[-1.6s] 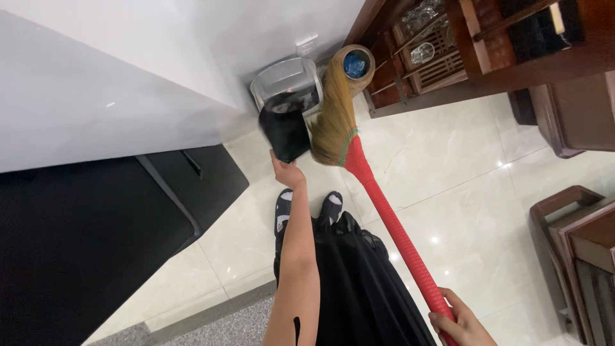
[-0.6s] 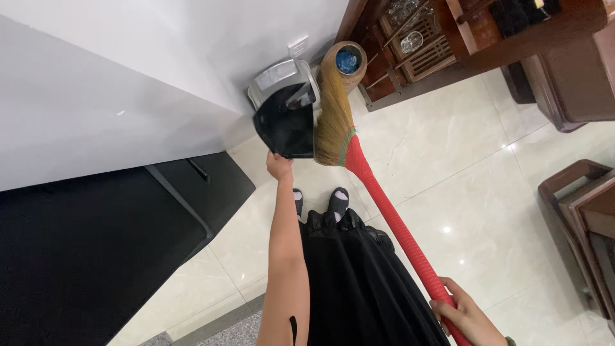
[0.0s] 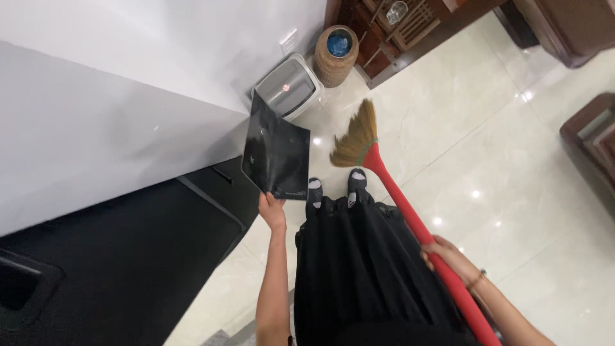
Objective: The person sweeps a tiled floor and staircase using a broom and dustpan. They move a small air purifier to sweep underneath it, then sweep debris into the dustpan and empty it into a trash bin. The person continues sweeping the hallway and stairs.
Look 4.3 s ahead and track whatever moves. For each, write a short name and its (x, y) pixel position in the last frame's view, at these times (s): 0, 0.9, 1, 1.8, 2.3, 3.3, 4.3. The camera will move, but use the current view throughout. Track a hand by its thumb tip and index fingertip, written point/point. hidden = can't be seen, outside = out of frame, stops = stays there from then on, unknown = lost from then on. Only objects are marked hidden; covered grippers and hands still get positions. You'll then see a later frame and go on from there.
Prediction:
straw broom with red handle: (395, 195) (356, 221) (367, 212) (366, 243) (428, 223) (473, 133) (475, 234)
flexible black sheet dustpan: (276, 154) (278, 154) (284, 154) (291, 155) (282, 169) (363, 100) (372, 106)
left hand: (268, 192)/(272, 188) (266, 187)/(268, 185) (269, 188)/(270, 187) (277, 195)/(279, 195) (274, 210)/(273, 205) (328, 118)/(327, 117) (338, 122)/(336, 122)
right hand: (423, 247)/(423, 247) (371, 264)/(369, 243) (381, 258)/(383, 240) (385, 285)/(379, 265) (431, 264)/(434, 251) (463, 165)/(460, 159) (433, 251)/(444, 252)

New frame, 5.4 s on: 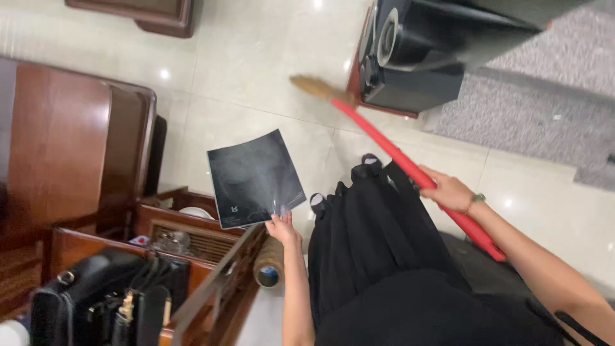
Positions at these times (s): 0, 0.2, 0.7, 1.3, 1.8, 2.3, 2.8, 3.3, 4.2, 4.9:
straw broom with red handle: (384, 144) (366, 138) (409, 213) (392, 224) (477, 244) (396, 220) (420, 202) (409, 227) (347, 120) (353, 140)
flexible black sheet dustpan: (255, 180) (249, 182) (259, 167) (265, 169) (269, 164) (263, 172) (257, 172) (255, 168) (242, 196) (280, 220)
left hand: (272, 214)/(274, 217) (261, 214)/(262, 216) (261, 202)/(261, 203) (263, 203)/(256, 204) (263, 200)/(256, 201) (262, 206)/(253, 208) (258, 206)/(249, 207) (256, 203)/(252, 203) (257, 227)/(257, 225) (308, 240)/(312, 238)
right hand: (419, 192)/(415, 167) (385, 187)/(387, 161) (417, 277)/(426, 254) (398, 264)/(403, 250) (452, 270)/(459, 262) (399, 268)/(408, 251) (407, 246)/(418, 235) (414, 287)/(424, 270) (398, 176)/(396, 150) (433, 158)/(408, 137)

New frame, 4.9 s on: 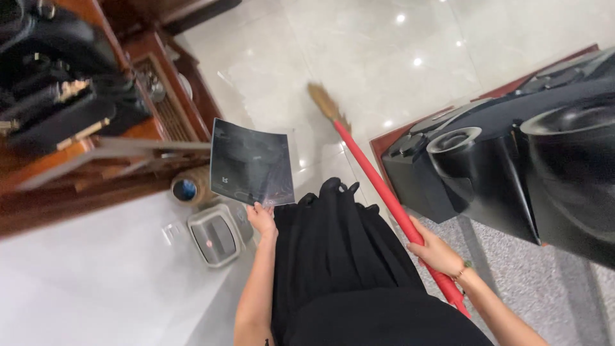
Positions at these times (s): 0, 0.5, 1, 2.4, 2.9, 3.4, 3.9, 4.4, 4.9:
straw broom with red handle: (373, 176) (299, 170) (355, 212) (362, 204) (347, 287) (368, 246) (334, 297) (368, 235) (412, 227)
flexible black sheet dustpan: (252, 166) (243, 209) (242, 216) (237, 272) (235, 311) (232, 319) (227, 328) (241, 312) (283, 268)
left hand: (255, 202)/(259, 203) (257, 243)/(259, 242) (257, 248)/(259, 247) (271, 291)/(269, 288) (278, 331)/(280, 326) (272, 344)/(271, 338) outside/(271, 344) (284, 332)/(283, 329) (308, 288)/(306, 286)
right hand: (409, 245)/(407, 214) (332, 194)/(331, 185) (411, 256)/(404, 234) (419, 235)/(412, 213) (404, 294)/(387, 277) (412, 265)/(400, 243) (377, 294)/(361, 279) (416, 259)/(406, 236) (470, 266)/(457, 240)

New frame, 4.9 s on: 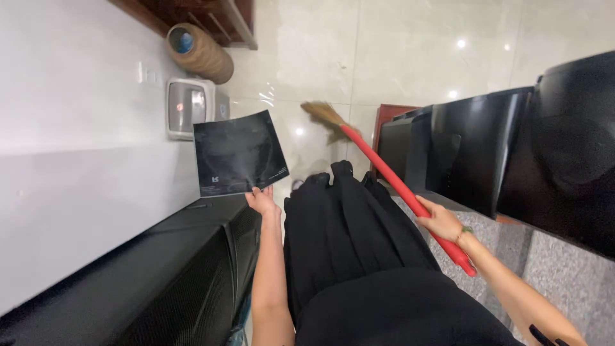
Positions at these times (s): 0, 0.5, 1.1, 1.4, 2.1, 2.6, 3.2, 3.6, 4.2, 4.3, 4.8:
straw broom with red handle: (380, 165) (370, 188) (404, 112) (364, 113) (339, 159) (334, 139) (286, 108) (320, 125) (346, 131) (341, 125) (307, 62)
flexible black sheet dustpan: (238, 156) (230, 112) (231, 104) (225, 109) (224, 107) (221, 106) (202, 105) (210, 106) (223, 105) (222, 108) (217, 108)
left hand: (253, 186)/(252, 185) (231, 148)/(232, 148) (223, 137)/(225, 139) (218, 142)/(220, 143) (214, 136)/(217, 136) (212, 137)/(216, 138) (197, 141)/(200, 139) (203, 140)/(206, 139) (213, 136)/(215, 136) (213, 138)/(215, 138) (209, 141)/(211, 140)
right hand: (414, 220)/(414, 195) (372, 230)/(376, 217) (382, 165)/(399, 156) (355, 145)/(367, 138) (336, 186)/(344, 182) (333, 207)/(338, 203) (304, 148)/(307, 144) (333, 183)/(341, 166) (359, 186)/(367, 161) (354, 178)/(363, 152) (316, 96)/(316, 99)

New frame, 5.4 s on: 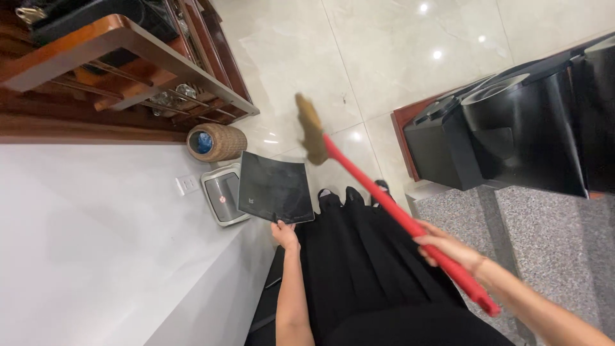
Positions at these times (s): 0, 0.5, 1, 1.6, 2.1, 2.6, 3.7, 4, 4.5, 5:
straw broom with red handle: (370, 185) (375, 174) (393, 160) (411, 128) (371, 167) (379, 158) (408, 177) (423, 192) (425, 188) (344, 129)
flexible black sheet dustpan: (275, 189) (298, 193) (315, 181) (327, 163) (322, 158) (324, 155) (313, 162) (289, 216) (291, 215) (268, 206)
left hand: (277, 222)/(280, 220) (303, 224)/(305, 222) (317, 206)/(315, 202) (328, 183)/(326, 178) (323, 175)/(321, 169) (323, 181)/(323, 176) (316, 198)/(312, 194) (310, 246)/(309, 251) (321, 243)/(319, 250) (301, 232)/(301, 236)
right hand: (414, 238)/(412, 222) (380, 185)/(382, 174) (433, 196)/(427, 175) (414, 146)/(416, 127) (429, 217)/(422, 193) (416, 197)/(411, 176) (440, 223)/(441, 203) (451, 226)/(448, 210) (462, 214)/(453, 203) (394, 150)/(387, 132)

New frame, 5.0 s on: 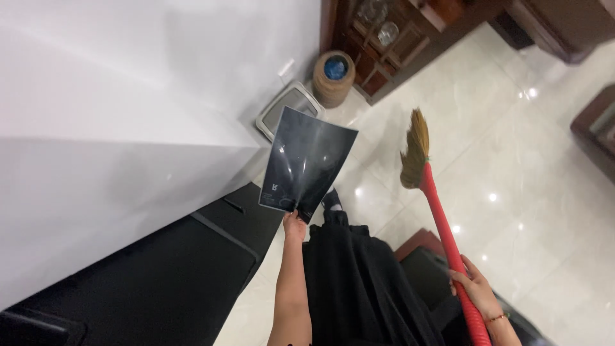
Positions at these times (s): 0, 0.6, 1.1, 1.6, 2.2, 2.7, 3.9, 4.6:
straw broom with red handle: (438, 211) (461, 156) (461, 145) stops
flexible black sheet dustpan: (306, 163) (304, 151) (311, 150) (313, 140) (308, 135) (324, 121) (312, 135) (320, 139)
left hand: (296, 207)/(293, 209) (317, 194)/(314, 192) (347, 190)/(341, 195) (332, 184)/(328, 184) (329, 166)/(326, 163) (350, 141)/(333, 143) (339, 146)/(334, 145) (353, 155)/(350, 153)
right hand: (450, 271)/(456, 253) (498, 193)/(499, 177) (517, 171)/(513, 157) (515, 165)/(510, 154) (507, 161)/(505, 152) (505, 159)/(503, 150) stops

